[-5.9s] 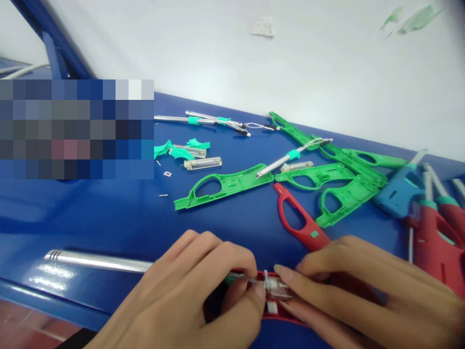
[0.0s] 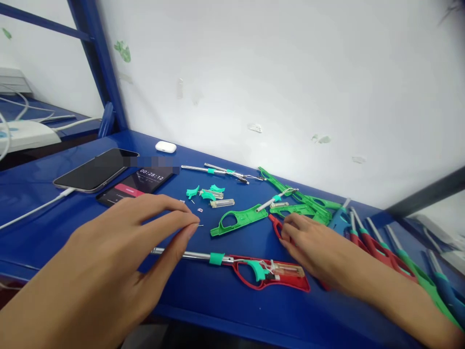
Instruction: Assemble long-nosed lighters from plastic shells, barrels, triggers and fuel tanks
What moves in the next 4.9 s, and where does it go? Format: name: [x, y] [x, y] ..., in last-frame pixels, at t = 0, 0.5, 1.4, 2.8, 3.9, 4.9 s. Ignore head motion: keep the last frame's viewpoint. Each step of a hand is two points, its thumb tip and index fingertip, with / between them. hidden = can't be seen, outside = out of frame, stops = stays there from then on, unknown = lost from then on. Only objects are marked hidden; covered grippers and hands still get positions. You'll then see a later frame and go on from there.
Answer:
red lighter body with metal barrel and green trigger: [259, 271] [259, 271] [243, 272] [256, 276] [256, 278] [257, 274]
red plastic shell half: [285, 239] [284, 256] [252, 270] [270, 270] stops
left hand: [177, 236]/[195, 226] [216, 256]/[228, 243] [203, 259]/[211, 263] [211, 262]/[243, 255] unknown
right hand: [278, 240]/[284, 245] [277, 261]/[278, 269] [252, 291]/[242, 291] [298, 282]/[268, 270] [298, 283]/[274, 257] [274, 282]/[260, 250]

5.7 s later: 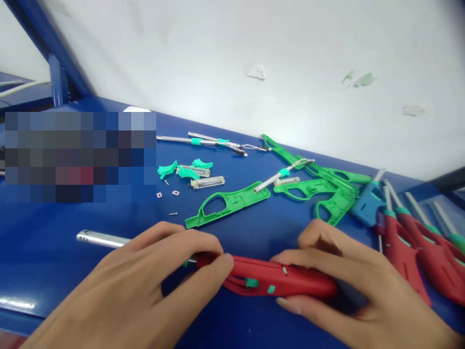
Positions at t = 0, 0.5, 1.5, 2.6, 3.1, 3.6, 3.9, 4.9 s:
red lighter body with metal barrel and green trigger: [254, 266] [259, 262] [262, 267] [269, 303] [261, 277] [256, 244] [255, 252] [277, 289]
red plastic shell half: [272, 286] [277, 278] [281, 271] [281, 296] [275, 269] [277, 233] [276, 239] [297, 285]
right hand: [282, 282]/[272, 271] [287, 277]/[274, 264] [296, 281]/[281, 248] [293, 305]/[268, 274] [298, 283]/[277, 251] [301, 243]/[291, 224] [302, 245]/[289, 229] [312, 274]/[280, 263]

